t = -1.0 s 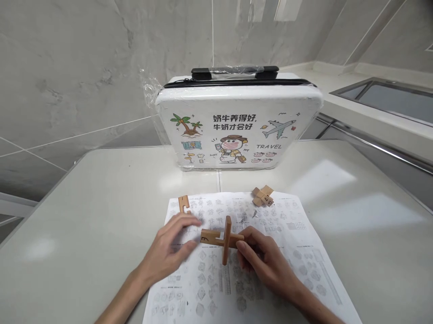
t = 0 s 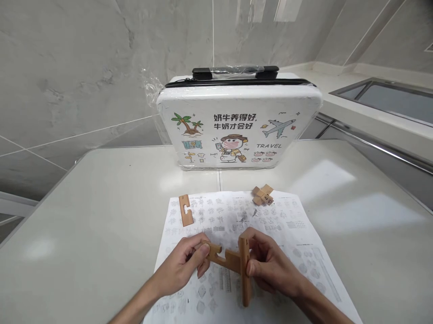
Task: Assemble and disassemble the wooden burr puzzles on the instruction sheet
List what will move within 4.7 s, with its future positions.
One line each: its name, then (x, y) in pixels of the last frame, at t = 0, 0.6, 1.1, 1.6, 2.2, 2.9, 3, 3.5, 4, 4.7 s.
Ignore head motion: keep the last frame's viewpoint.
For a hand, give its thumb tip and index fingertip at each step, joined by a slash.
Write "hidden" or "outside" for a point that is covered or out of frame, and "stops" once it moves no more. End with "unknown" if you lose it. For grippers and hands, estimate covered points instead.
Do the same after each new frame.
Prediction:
flat brown notched puzzle piece marked 1: (185, 210) (185, 210) (185, 210) (185, 210) (185, 210) (192, 219) (192, 224) (191, 237) (182, 224) (170, 220)
flat brown notched puzzle piece marked 3: (222, 258) (220, 255) (207, 225) (214, 237) (214, 235) (203, 232) (203, 231) (197, 236) (188, 221) (182, 215)
flat brown slotted puzzle piece marked 2: (245, 270) (243, 267) (242, 230) (236, 236) (232, 237) (215, 233) (214, 232) (207, 229) (195, 216) (191, 211)
left hand: (210, 244)/(210, 265) (207, 241)/(204, 261) (199, 228)/(193, 243) (213, 247)/(201, 264) (219, 252)/(199, 260) (212, 255)/(198, 196) (212, 255)/(199, 198) (210, 247)/(215, 216) (199, 226)/(200, 204) (206, 248)/(197, 264)
right hand: (244, 269)/(245, 257) (244, 263)/(241, 254) (243, 233)/(241, 214) (239, 237)/(231, 223) (236, 241)/(230, 228) (231, 254)/(219, 240) (231, 254)/(219, 241) (232, 256)/(216, 245) (234, 253)/(218, 245) (253, 218)/(249, 221)

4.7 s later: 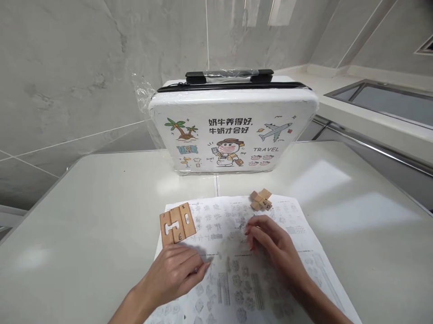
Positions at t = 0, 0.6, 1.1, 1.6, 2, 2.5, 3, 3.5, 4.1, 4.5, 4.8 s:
pale notched puzzle block marked 2: (266, 203) (266, 203) (264, 204) (223, 240) (212, 270) (226, 284) (223, 259) (226, 257) (232, 236) (232, 238) (228, 237)
pale notched puzzle block: (262, 197) (262, 196) (261, 196) (229, 248) (203, 269) (208, 274) (205, 256) (206, 250) (205, 243) (208, 245) (216, 256)
pale notched puzzle block marked 1: (256, 204) (257, 203) (255, 201) (221, 256) (212, 287) (216, 292) (213, 273) (208, 264) (207, 255) (210, 257) (217, 271)
left hand: (204, 259)/(194, 276) (204, 255)/(193, 273) (204, 255)/(192, 274) (212, 271)/(208, 232) (223, 312)/(220, 247) (225, 315)/(223, 259) (225, 294)/(215, 251) (218, 282)/(208, 244) (215, 267)/(204, 232) (218, 273)/(209, 235) (224, 291)/(219, 246)
right hand: (252, 226)/(248, 228) (266, 212)/(264, 196) (264, 214)/(261, 200) (244, 278)/(238, 283) (234, 292)/(231, 280) (231, 279)/(225, 273) (229, 277)/(220, 252) (235, 263)/(227, 254) (240, 242)/(238, 238) (237, 247)/(234, 235) (236, 259)/(225, 251)

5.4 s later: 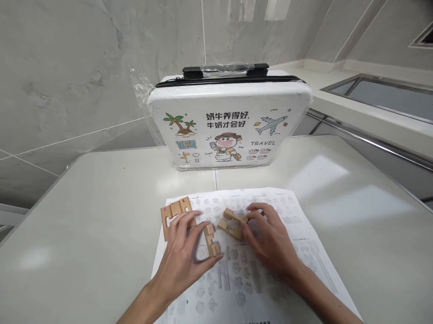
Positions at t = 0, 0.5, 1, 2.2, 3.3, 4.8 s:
flat brown notched puzzle piece marked 3: (177, 210) (177, 210) (177, 210) (177, 210) (177, 210) (170, 221)
flat brown slotted puzzle piece marked 2: (186, 206) (186, 206) (186, 206) (186, 206) (186, 206) (180, 214)
pale notched puzzle block marked 2: (235, 218) (230, 232) (223, 242) (205, 252) (195, 257) (195, 257)
pale notched puzzle block: (229, 229) (224, 241) (215, 249) (197, 258) (187, 262) (187, 262)
pale notched puzzle block marked 1: (211, 240) (212, 240) (208, 251) (190, 258) (177, 259) (177, 259)
left hand: (218, 252)/(212, 225) (216, 250)/(212, 221) (223, 267)/(220, 225) (208, 260)/(214, 242) (155, 201)/(153, 201) (157, 205)/(159, 202)
right hand: (245, 222)/(246, 223) (237, 243)/(241, 245) (227, 261)/(230, 256) (227, 261)/(218, 247) (232, 248)/(223, 246) (230, 246)/(227, 250)

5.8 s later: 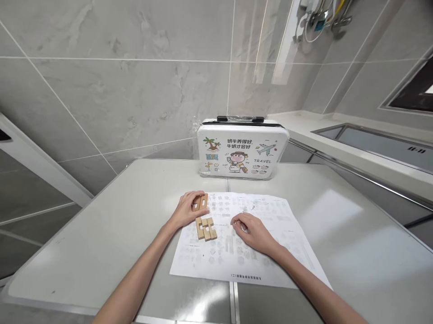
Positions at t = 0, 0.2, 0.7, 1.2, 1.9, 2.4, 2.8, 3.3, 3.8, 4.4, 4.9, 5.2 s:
flat brown notched puzzle piece marked 1: (194, 204) (194, 204) (194, 202) (195, 205) (211, 202) (245, 217) (251, 211) (241, 207) (237, 211) (240, 215) stops
flat brown notched puzzle piece marked 3: (199, 203) (199, 205) (197, 206) (198, 209) (217, 207) (256, 222) (262, 218) (261, 219) (261, 215) (263, 224) stops
flat brown slotted puzzle piece marked 2: (204, 202) (203, 203) (201, 204) (202, 206) (222, 202) (265, 221) (269, 219) (265, 220) (270, 218) (270, 220) (267, 215) (266, 213)
left hand: (209, 212)/(206, 195) (209, 213)/(205, 195) (207, 213)/(203, 194) (208, 213)/(203, 196) (226, 211)/(220, 183) (264, 235)/(257, 203) (256, 219)/(243, 207) (246, 207)/(243, 211) (251, 212)/(249, 214) (253, 218)/(252, 221) (251, 219)/(249, 207) (251, 219)/(250, 209)
right hand: (236, 225)/(233, 227) (235, 224)/(233, 227) (235, 222)/(231, 225) (236, 222)/(231, 223) (237, 208)/(228, 207) (263, 201)/(251, 200) (266, 203)/(258, 196) (260, 202)/(256, 198) (264, 200)/(260, 194) (270, 197)/(253, 200) (265, 201)/(253, 200) (264, 202)/(250, 199)

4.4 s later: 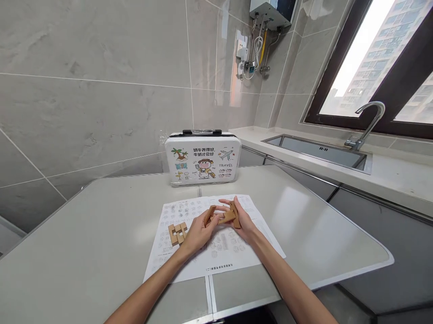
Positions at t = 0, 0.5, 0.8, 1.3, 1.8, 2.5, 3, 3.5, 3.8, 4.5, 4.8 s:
flat brown notched puzzle piece marked 1: (209, 215) (211, 216) (211, 215) (214, 216) (214, 218) (205, 214) (205, 212) (205, 210) (205, 208) (205, 204) (205, 203)
flat brown notched puzzle piece marked 3: (227, 217) (226, 217) (226, 218) (225, 222) (222, 222) (217, 217) (216, 215) (218, 215) (219, 211) (212, 211) (213, 211)
flat brown slotted puzzle piece marked 2: (235, 214) (232, 211) (231, 209) (226, 213) (224, 216) (219, 207) (220, 210) (223, 209) (223, 205) (223, 211) (224, 211)
left hand: (220, 215)/(221, 219) (219, 216)/(218, 209) (219, 217)/(219, 210) (220, 218)/(222, 215) (221, 219)/(218, 227) (214, 212)/(215, 213) unknown
right hand: (233, 195)/(220, 201) (229, 199)/(221, 202) (229, 200)/(219, 202) (227, 203)/(220, 200) (227, 204)/(219, 200) (225, 204)/(221, 202) (222, 204)/(214, 207) (225, 203)/(216, 207) (224, 205)/(220, 206) (217, 213)/(215, 209) (218, 211)/(217, 207)

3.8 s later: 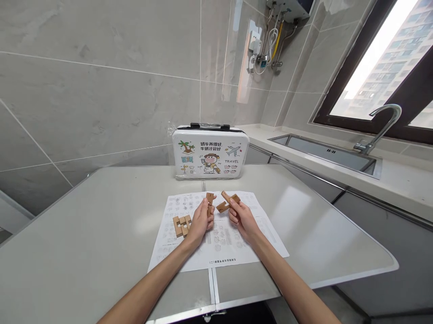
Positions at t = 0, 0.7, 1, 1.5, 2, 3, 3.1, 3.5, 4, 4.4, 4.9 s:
flat brown notched puzzle piece marked 1: (210, 202) (210, 198) (211, 197) (213, 197) (216, 204) (215, 205) (215, 206) (217, 203) (220, 197) stops
flat brown notched puzzle piece marked 3: (225, 205) (217, 205) (218, 205) (223, 209) (221, 215) (222, 214) (222, 214) (221, 210) (226, 200) stops
flat brown slotted puzzle piece marked 2: (229, 200) (228, 206) (229, 206) (223, 203) (225, 207) (225, 210) (226, 210) (225, 209) (224, 201) (224, 200) (228, 202)
left hand: (209, 197)/(216, 201) (212, 200)/(215, 205) (216, 201)/(218, 194) (214, 203)/(219, 192) (214, 204)/(219, 192) (220, 206)/(219, 196) (220, 206)/(219, 194) (229, 216)/(215, 191) (221, 206)/(222, 214) stops
right hand: (230, 199)/(225, 201) (222, 207)/(220, 203) (223, 205)/(222, 201) (229, 200)/(231, 208) (225, 205)/(229, 211) (227, 206)/(229, 212) (228, 206)/(229, 212) (229, 206)/(231, 209) (229, 202)/(231, 205) (229, 203)/(230, 203) (235, 197)/(228, 197)

